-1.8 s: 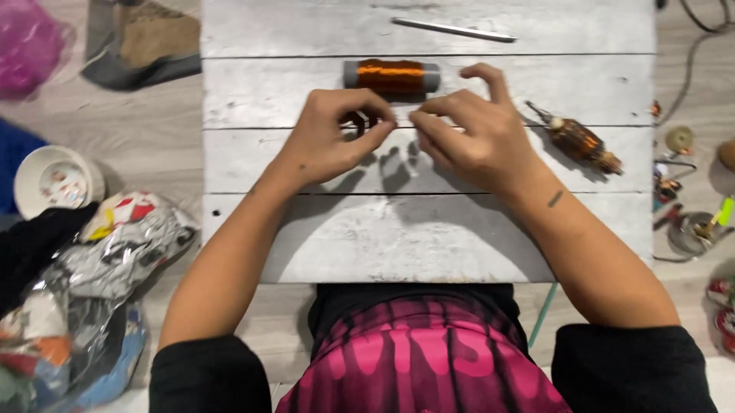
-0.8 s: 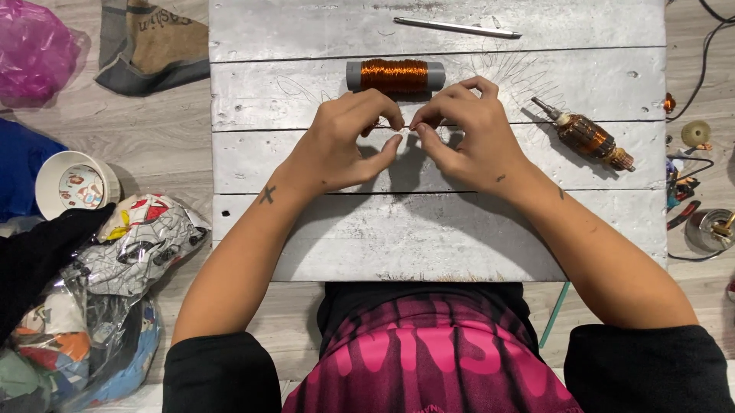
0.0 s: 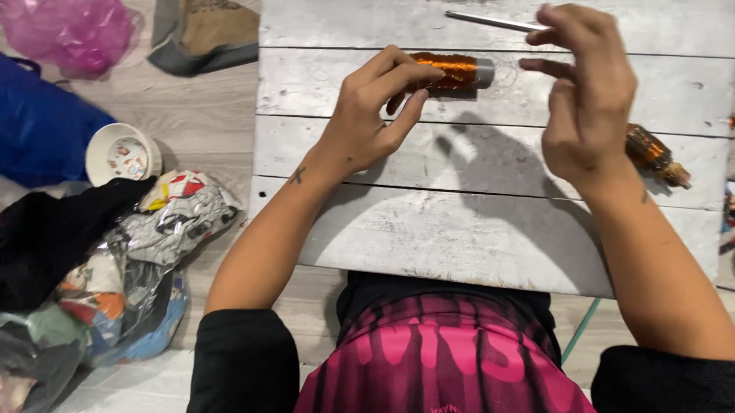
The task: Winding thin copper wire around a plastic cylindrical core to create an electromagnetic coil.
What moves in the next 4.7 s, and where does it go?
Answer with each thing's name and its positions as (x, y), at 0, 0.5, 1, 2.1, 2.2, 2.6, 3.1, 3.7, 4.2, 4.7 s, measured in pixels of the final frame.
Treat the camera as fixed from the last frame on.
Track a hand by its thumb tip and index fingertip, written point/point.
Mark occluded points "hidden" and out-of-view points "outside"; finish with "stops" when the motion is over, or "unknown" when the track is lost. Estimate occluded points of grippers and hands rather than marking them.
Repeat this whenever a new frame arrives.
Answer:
left hand: (425, 92)/(438, 76) (426, 80)/(432, 86) (381, 44)/(392, 50) (419, 73)/(428, 64) (423, 80)/(435, 68) (432, 90)/(446, 79) (435, 89)/(444, 98) (441, 129)/(438, 126) (437, 109)/(404, 128) (398, 71)/(411, 86)
right hand: (573, 76)/(542, 17) (492, 93)/(490, 54) (548, 43)/(537, 33) (561, 62)/outside (507, 80)/(488, 41) (492, 72)/(484, 65) (491, 88)/(477, 87) (481, 105)/(477, 94) (500, 88)/(485, 74) (511, 72)/(515, 67)

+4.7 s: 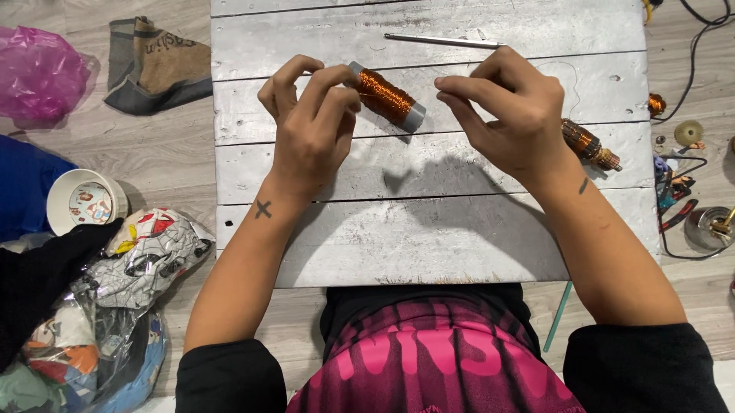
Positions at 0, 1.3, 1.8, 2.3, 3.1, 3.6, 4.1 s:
loose tangle of thin copper wire: hidden (401, 33) hidden hidden (405, 132) stops
left hand: (339, 95)/(351, 108) (401, 140)/(398, 112) (407, 152)/(386, 134) (404, 149)/(395, 140) (397, 134)/(376, 137) (394, 136)/(373, 138) (406, 148)/(395, 143)
right hand: (440, 86)/(441, 83) (452, 107)/(409, 111) (421, 115)/(417, 132) (416, 136)/(416, 127) (416, 132)/(421, 125) (412, 136)/(413, 124) (413, 135)/(421, 132)

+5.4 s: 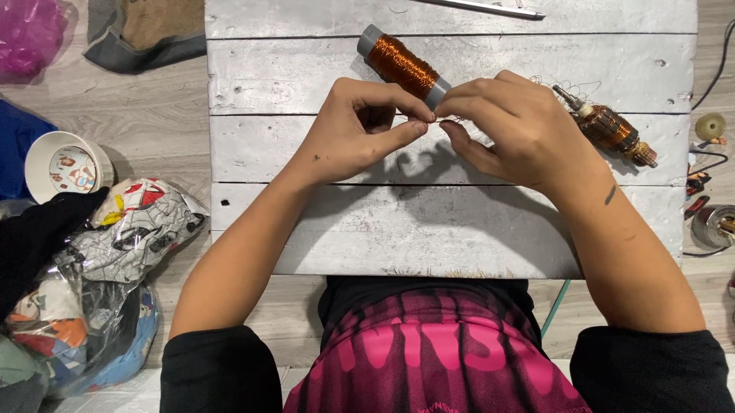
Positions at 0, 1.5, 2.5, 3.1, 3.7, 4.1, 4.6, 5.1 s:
gray plastic tube wound with copper wire: (403, 67) (403, 67) (403, 67) (403, 67) (403, 67) (403, 67) (403, 67) (387, 90)
loose tangle of thin copper wire: (439, 119) (434, 119) (520, 11) (526, 61) (491, 29) (488, 40) outside (561, 14)
left hand: (428, 124)/(431, 123) (435, 133)/(428, 128) (429, 110)/(424, 110) (429, 115)/(423, 109) (436, 101)/(436, 99) (442, 107)/(442, 106) (433, 106)/(435, 107) (426, 110)/(429, 103)
right hand: (438, 122)/(442, 113) (437, 120)/(446, 108) (489, 65)/outside (529, 41)/(514, 75) (429, 130)/(446, 80) (436, 124)/(452, 64) (452, 99)/(456, 74) (456, 93)/(475, 76)

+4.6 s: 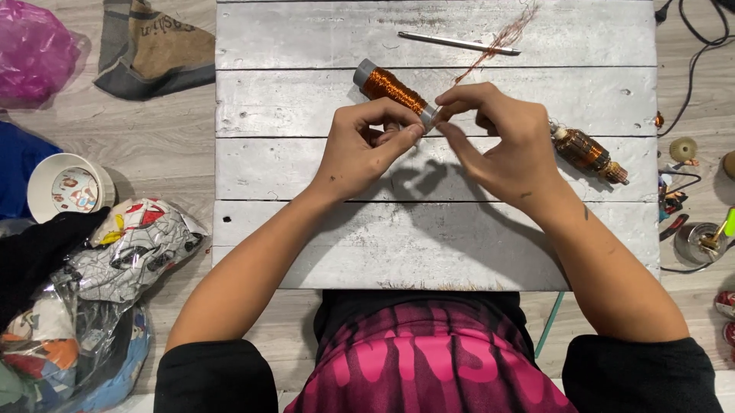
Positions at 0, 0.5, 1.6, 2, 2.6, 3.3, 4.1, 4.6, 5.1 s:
gray plastic tube wound with copper wire: (395, 93) (380, 116) (385, 132) (390, 130) (292, 57) (358, 46) (329, 4) (300, 24) (365, 103)
loose tangle of thin copper wire: (503, 39) (524, 54) (678, 14) hidden hidden (619, 57) stops
left hand: (421, 129)/(422, 129) (415, 132)/(417, 126) (399, 152)/(406, 111) (399, 151)/(425, 97) (312, 76)/(294, 28) (373, 68)/(364, 13) (354, 24)/outside (306, 13)/outside (387, 125)/(375, 94)
right hand: (438, 122)/(440, 101) (441, 117)/(456, 103) (546, 46)/(571, 43) outside/(681, 10) (682, 22)/(686, 15) (385, 80)/outside (389, 119)/(406, 125) (407, 113)/(406, 140) (402, 81)/(410, 118)

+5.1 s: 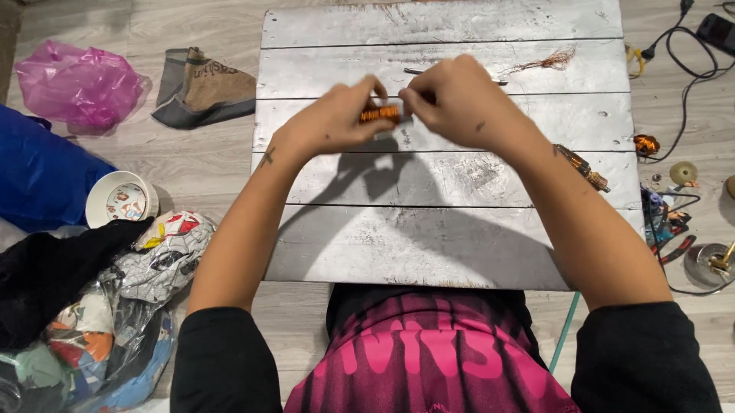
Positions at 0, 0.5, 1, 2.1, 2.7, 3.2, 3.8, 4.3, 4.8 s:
gray plastic tube wound with copper wire: (374, 115) (347, 97) (356, 56) (370, 104) (367, 118) (377, 179) (377, 172) (388, 142) (386, 122)
loose tangle of thin copper wire: (551, 61) (551, 61) (540, 59) (522, 58) (507, 59) (409, 78) (409, 106) hidden hidden
left hand: (392, 130)/(383, 108) (352, 111)/(351, 80) (367, 69)/(360, 41) (382, 119)/(367, 91) (378, 134)/(372, 106) (375, 194)/(394, 165) (379, 186)/(383, 160) (392, 163)/(401, 130) (408, 149)/(404, 113)
right hand: (402, 94)/(409, 123) (399, 105)/(402, 133) (396, 112)/(399, 137) (391, 120)/(393, 145) (387, 142)/(394, 165) (414, 118)/(412, 145) (419, 120)/(419, 146) (419, 134)/(421, 156) (413, 122)/(426, 150)

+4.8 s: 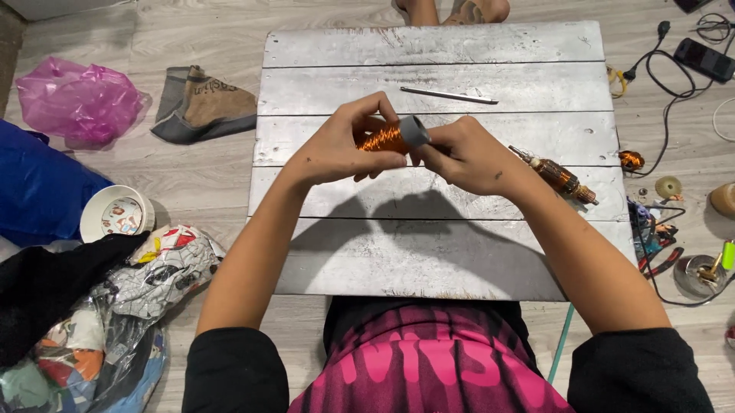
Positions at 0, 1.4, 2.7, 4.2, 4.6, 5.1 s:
gray plastic tube wound with copper wire: (385, 141) (363, 127) (378, 139) stops
left hand: (406, 167)/(401, 133) (379, 111)/(381, 111) (415, 153)/(399, 137) (406, 162)/(399, 138) (408, 158)/(397, 142) (409, 156)/(397, 138)
right hand: (410, 142)/(422, 168) (420, 154)/(413, 130) (417, 149)/(416, 144) (421, 156)/(420, 149) (416, 164)/(420, 149) (417, 159)/(416, 142)

